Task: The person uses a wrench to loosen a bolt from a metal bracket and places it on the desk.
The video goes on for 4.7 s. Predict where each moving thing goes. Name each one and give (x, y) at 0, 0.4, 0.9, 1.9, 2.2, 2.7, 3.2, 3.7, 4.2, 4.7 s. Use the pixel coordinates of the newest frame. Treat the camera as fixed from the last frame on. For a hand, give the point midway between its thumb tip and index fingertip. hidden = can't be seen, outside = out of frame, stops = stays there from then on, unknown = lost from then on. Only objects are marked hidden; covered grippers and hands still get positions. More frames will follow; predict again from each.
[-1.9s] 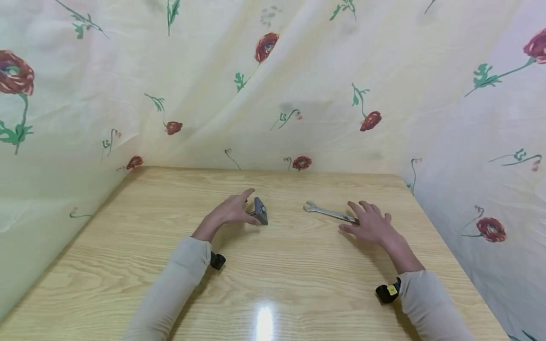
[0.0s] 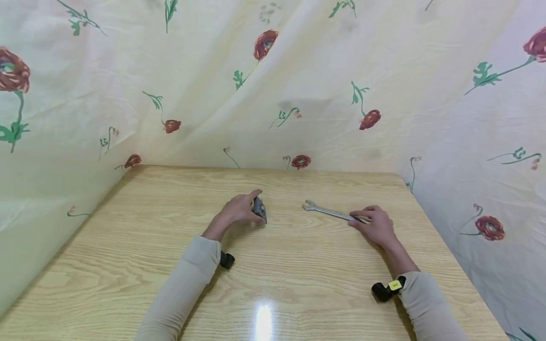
gray metal bracket: (259, 209) (259, 209) (258, 209) (259, 207) (260, 203) (263, 199) (266, 197) (269, 197) (269, 197) (272, 203)
silver combination wrench: (336, 214) (336, 214) (336, 213) (334, 213) (328, 210) (317, 207) (310, 206) stops
silver hex bolt: (263, 208) (262, 208) (262, 208) (262, 206) (263, 202) (265, 197) (269, 194) (271, 195) (271, 195) (275, 201)
left hand: (272, 205) (272, 206) (271, 209) (270, 210) (272, 206) (274, 199) (278, 198) (281, 197) (281, 197) (284, 204)
right hand: (360, 218) (361, 218) (360, 219) (359, 219) (355, 217) (344, 214) (336, 216) stops

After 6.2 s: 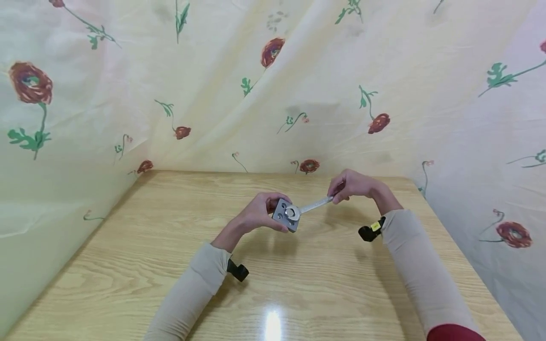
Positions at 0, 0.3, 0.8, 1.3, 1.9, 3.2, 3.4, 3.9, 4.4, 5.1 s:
silver combination wrench: (316, 205) (315, 203) (316, 201) (326, 200) (331, 211) (329, 223) (328, 224) (325, 225) (322, 220) (320, 209)
right hand: (340, 201) (339, 197) (342, 193) (351, 198) (359, 212) (357, 234) (355, 235) (350, 235) (348, 227) (346, 210)

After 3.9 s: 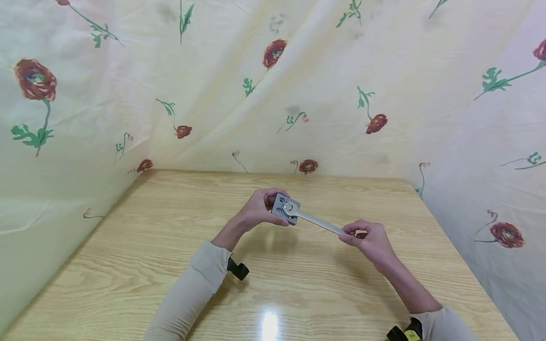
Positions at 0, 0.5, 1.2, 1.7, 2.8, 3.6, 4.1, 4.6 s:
silver combination wrench: (324, 224) (321, 219) (319, 208) (314, 204) (323, 199) (339, 197) (340, 203) (342, 211)
right hand: (349, 234) (347, 227) (345, 209) (341, 200) (351, 196) (363, 202) (365, 208) (366, 216)

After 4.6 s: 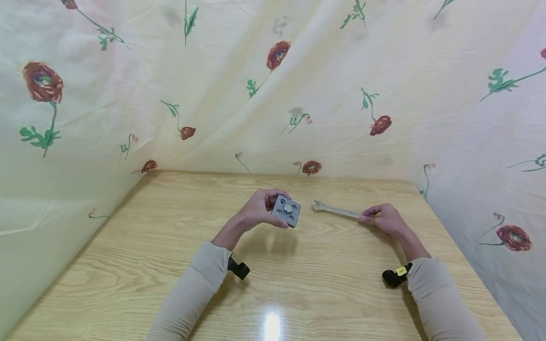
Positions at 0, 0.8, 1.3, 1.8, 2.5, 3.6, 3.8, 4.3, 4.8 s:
right hand: (370, 218) (372, 220) (372, 221) (372, 221) (371, 208) (300, 204) (297, 207) (296, 212) (295, 211)

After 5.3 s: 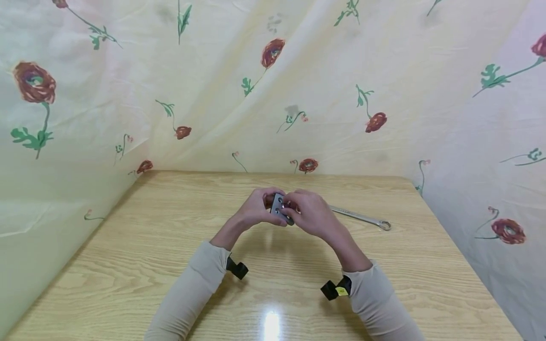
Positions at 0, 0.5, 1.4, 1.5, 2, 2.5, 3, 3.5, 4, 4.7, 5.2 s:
right hand: (291, 209) (291, 210) (296, 203) (299, 205) (296, 212) (293, 212) (294, 210) (296, 210) (304, 205) (298, 213) (296, 212)

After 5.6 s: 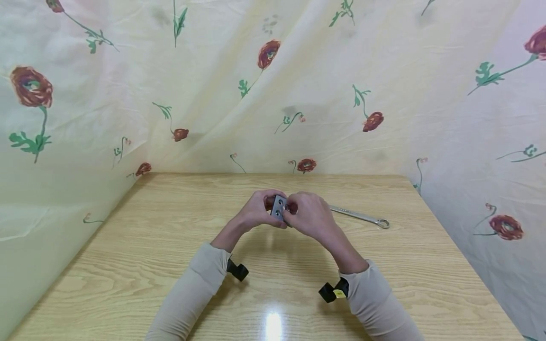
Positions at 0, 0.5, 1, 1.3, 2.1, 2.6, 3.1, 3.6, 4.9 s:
right hand: (296, 212) (294, 212) (299, 201) (303, 208) (296, 212) stops

